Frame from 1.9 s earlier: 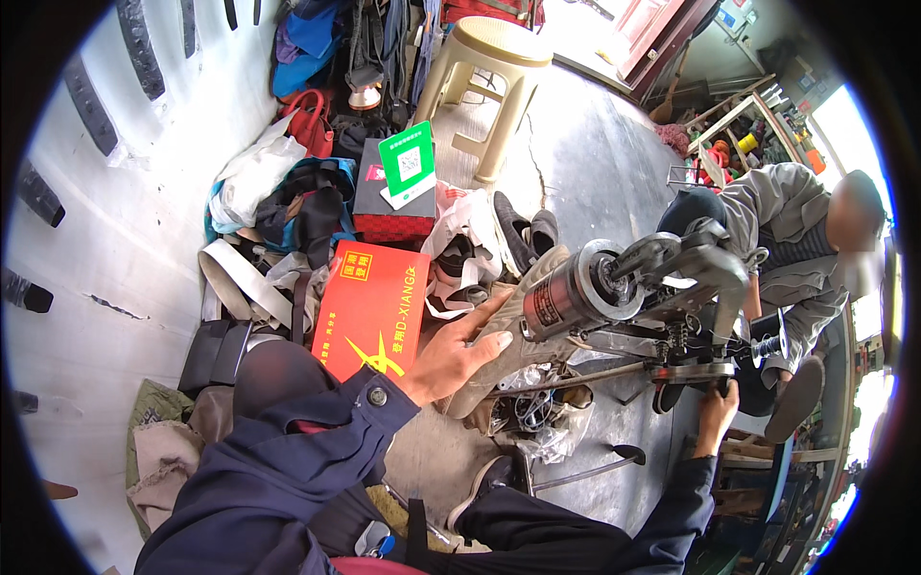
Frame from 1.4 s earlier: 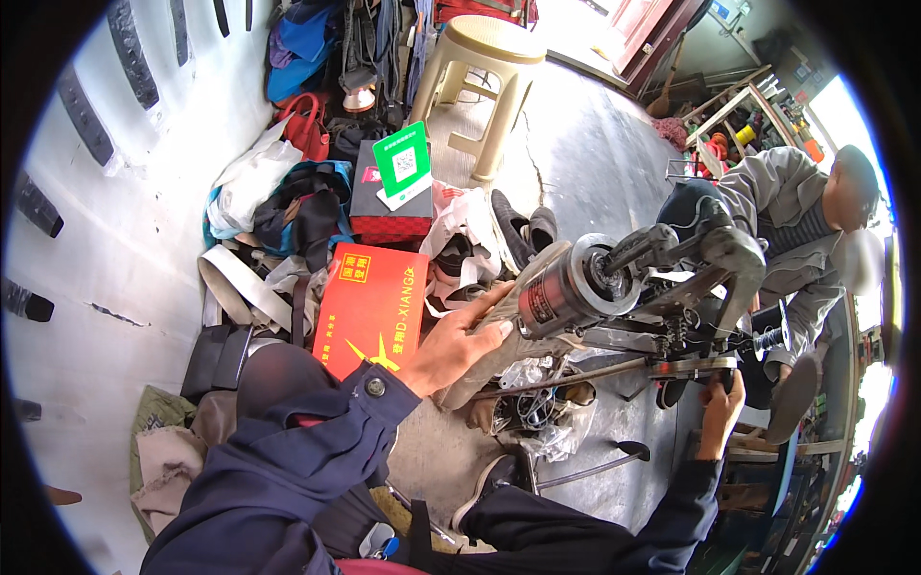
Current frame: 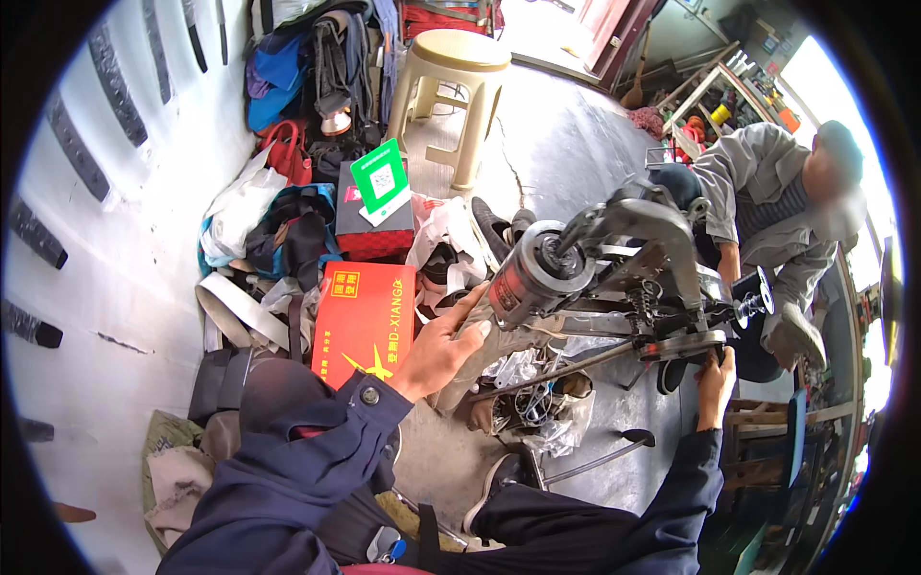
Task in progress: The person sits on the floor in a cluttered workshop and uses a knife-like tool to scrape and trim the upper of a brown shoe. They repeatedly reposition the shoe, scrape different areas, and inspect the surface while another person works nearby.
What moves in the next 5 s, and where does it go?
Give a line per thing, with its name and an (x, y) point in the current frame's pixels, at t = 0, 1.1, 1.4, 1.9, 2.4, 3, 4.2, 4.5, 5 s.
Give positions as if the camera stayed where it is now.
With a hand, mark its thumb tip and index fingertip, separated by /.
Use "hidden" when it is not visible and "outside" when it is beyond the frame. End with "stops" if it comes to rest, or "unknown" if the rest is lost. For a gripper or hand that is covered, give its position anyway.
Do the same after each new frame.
left hand: (486, 332)/(487, 291) (487, 333)/(485, 290) (486, 337)/(479, 291) (470, 306)/(481, 286) (507, 333)/(493, 253) (485, 329)/(482, 288) (471, 321)/(479, 305) (476, 321)/(482, 306) (478, 318)/(480, 291)
right hand: (713, 352)/(711, 357) (635, 371)/(634, 371) (709, 352)/(711, 350) (637, 368)/(639, 365) (629, 370)/(629, 369) (628, 369)/(628, 370) (701, 354)/(706, 355) (626, 378)/(629, 374) (650, 373)/(654, 370)

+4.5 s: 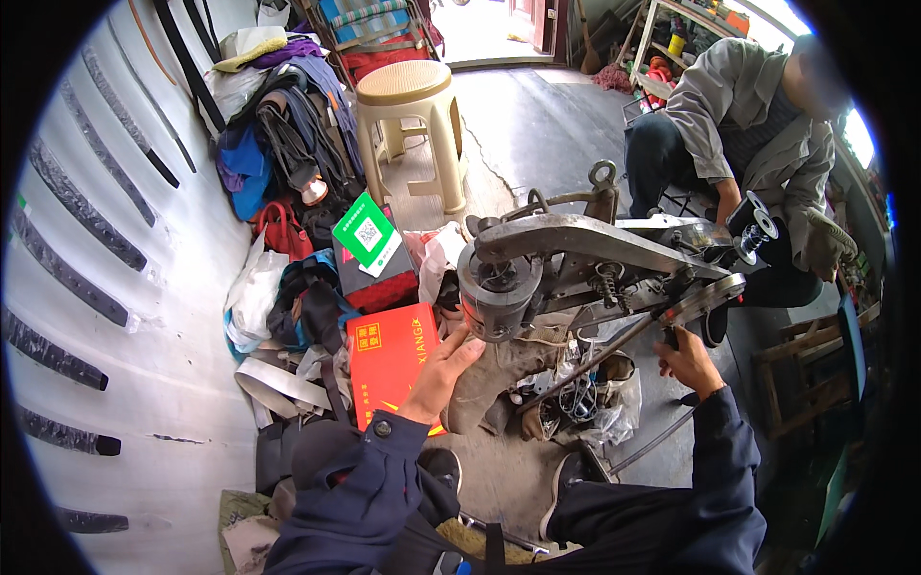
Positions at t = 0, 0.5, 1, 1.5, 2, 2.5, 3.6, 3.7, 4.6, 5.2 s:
left hand: (480, 343)/(488, 325) (480, 340)/(480, 313) (470, 339)/(461, 315) (459, 354)/(470, 334) (472, 364)/(468, 333) (471, 362)/(467, 333) (465, 354)/(480, 336) (463, 355)/(478, 338) (465, 351)/(484, 345) (464, 343)/(470, 339)
right hand: (659, 349)/(662, 343) (686, 335)/(690, 330) (662, 341)/(664, 340) (723, 305)/(723, 305) (686, 329)/(689, 330) (675, 336)/(677, 335) (665, 343)/(667, 336) (709, 315)/(710, 309) (660, 350)/(662, 343) (665, 345)/(667, 343)

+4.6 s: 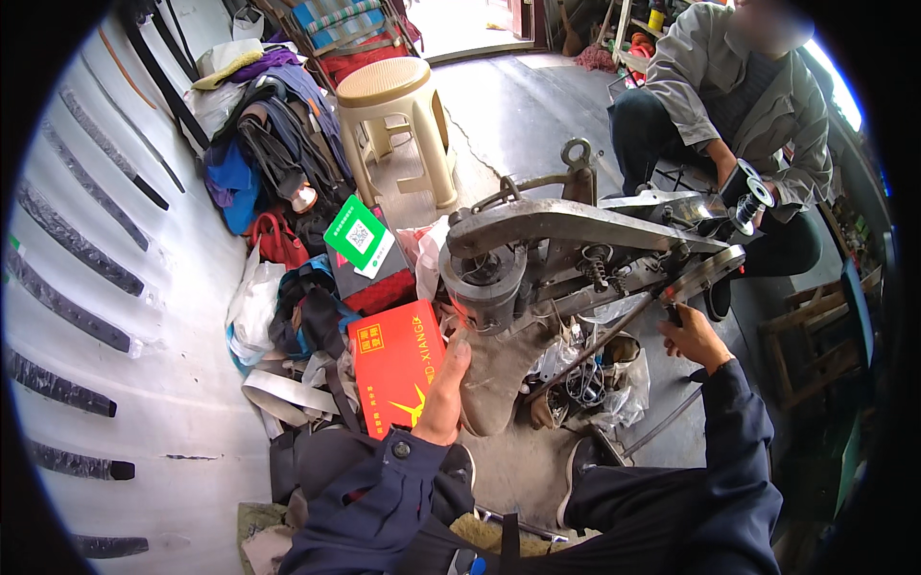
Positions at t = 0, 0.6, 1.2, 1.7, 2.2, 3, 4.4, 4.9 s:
brown suede shoe: (497, 368) (493, 367) (489, 365) (488, 367) (486, 365) (485, 366) (486, 363) (491, 350)
left hand: (463, 346)/(482, 338) (460, 338)/(467, 333) (454, 335)/(463, 323) (460, 327)/(475, 315) (461, 328)/(471, 324) (451, 326)/(476, 322) (480, 339)/(469, 299) (511, 351)/(494, 316)
right hand: (664, 329)/(665, 321) (668, 323)/(670, 321) (678, 313)/(680, 313) (663, 324)/(666, 320) (667, 325)/(670, 321) (726, 282)/(723, 279) (718, 281)/(696, 283) (605, 283)/(605, 257)

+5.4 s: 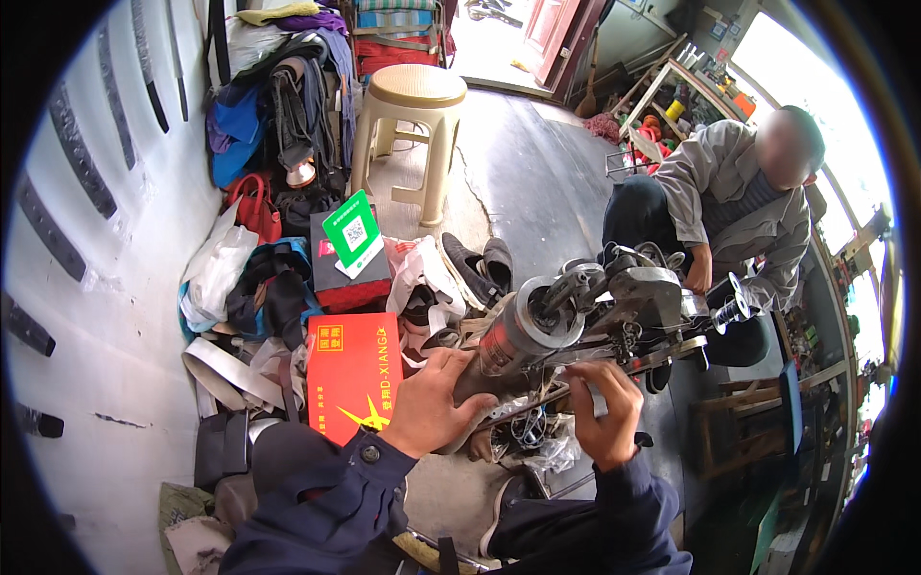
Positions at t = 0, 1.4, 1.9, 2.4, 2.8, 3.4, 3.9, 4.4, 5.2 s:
brown suede shoe: (482, 377) (470, 365) (472, 378) (482, 388) (471, 386) (466, 393) (458, 404) stops
black-handled scissors: hidden (536, 422) (555, 456) (526, 441) (504, 432) (512, 443) (506, 435) stops
left hand: (494, 398)/(474, 354) (459, 398)/(476, 364) (455, 388)/(481, 360) (464, 389)/(473, 354) (458, 389)/(467, 365) (462, 375)/(474, 352) (457, 381)/(471, 375) (452, 380)/(461, 372) (454, 380)/(457, 356)
right hand: (575, 382)/(576, 360) (525, 429)/(529, 427) (533, 451)/(536, 446) (553, 442)/(507, 474) (527, 437)/(487, 466) (548, 449)/(490, 482) (543, 436)/(488, 476) (525, 440)/(483, 471) (533, 442)/(483, 472)

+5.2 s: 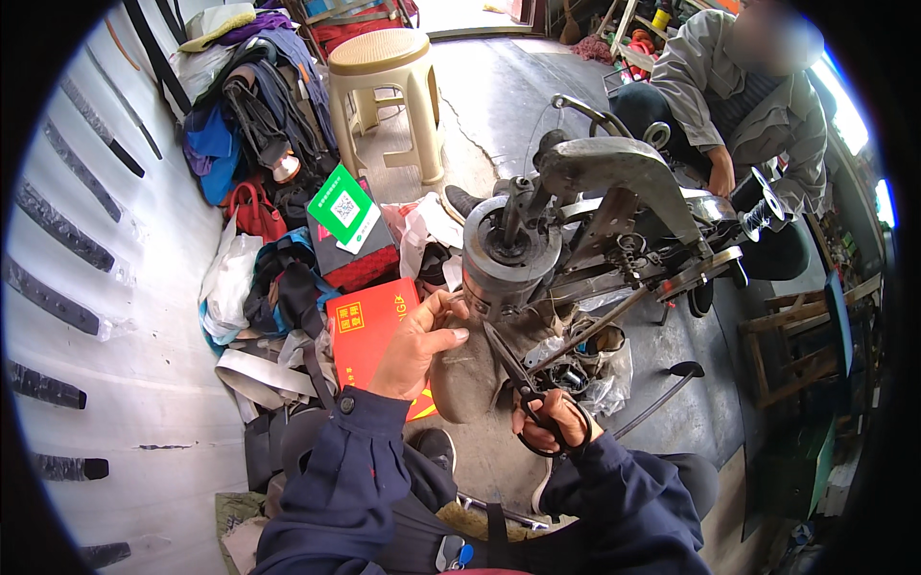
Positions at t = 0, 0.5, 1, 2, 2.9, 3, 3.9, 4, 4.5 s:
brown suede shoe: (469, 362) (485, 352) (476, 343) (512, 440) (495, 467) (488, 461) (483, 449) (483, 449) (473, 452)
black-handled scissors: (527, 388) (551, 419) (565, 373) hidden hidden hidden hidden hidden hidden
left hand: (463, 337)/(462, 310) (464, 335)/(467, 296) (475, 368)/(445, 305) (469, 483)/(474, 467) (474, 498)/(489, 468) (463, 477)/(476, 457) (446, 476)/(459, 455) (445, 477)/(455, 456) (431, 471)/(452, 464)
right hand: (560, 393)/(515, 431) (534, 433)/(555, 439) (557, 378)/(572, 371) (540, 480)/(529, 431) (539, 499)/(508, 450) (538, 503)/(505, 453) (527, 479)/(508, 454) (532, 478)/(510, 451) (526, 497)/(503, 473)

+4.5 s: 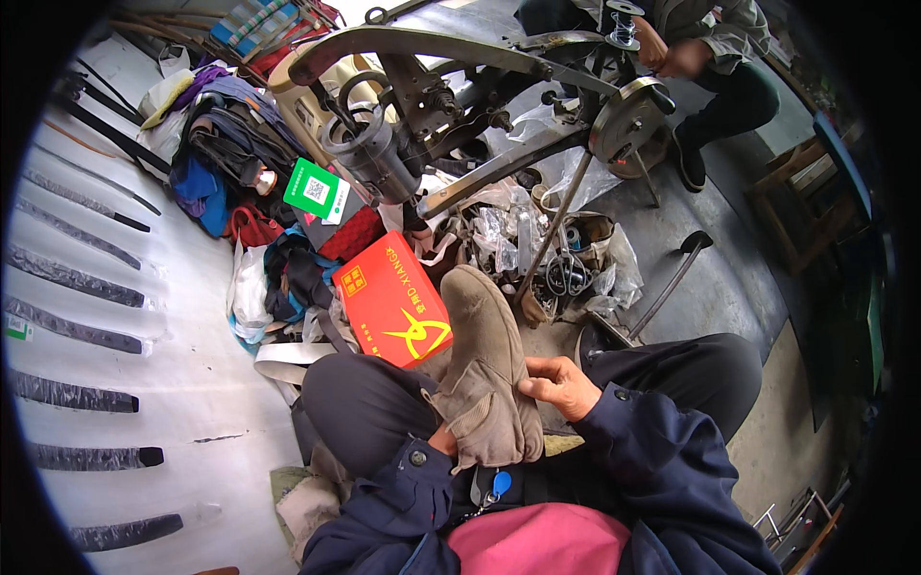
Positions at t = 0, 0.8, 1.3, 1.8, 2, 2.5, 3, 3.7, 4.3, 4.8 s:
brown suede shoe: (485, 367) (515, 375) (514, 376) (510, 374) (481, 361) (506, 320) (495, 331) (539, 311) (598, 270) (605, 280)
left hand: (462, 403)/(483, 393) (496, 405)/(513, 391) (508, 400)/(525, 385) (496, 395)/(511, 378) (474, 377)/(484, 358) (486, 359)/(507, 348) (529, 372)/(529, 359) (300, 385)/(301, 375) (419, 450)/(404, 429) (323, 546)/(314, 540)
right hand: (522, 386)/(504, 372) (564, 324)/(522, 287) (564, 329)/(521, 292) (556, 320)/(525, 295) (531, 346)/(506, 331) (553, 332)/(516, 332) (557, 336)/(514, 345) (589, 317)/(549, 319) (639, 277)/(601, 277) (648, 294)/(617, 289)

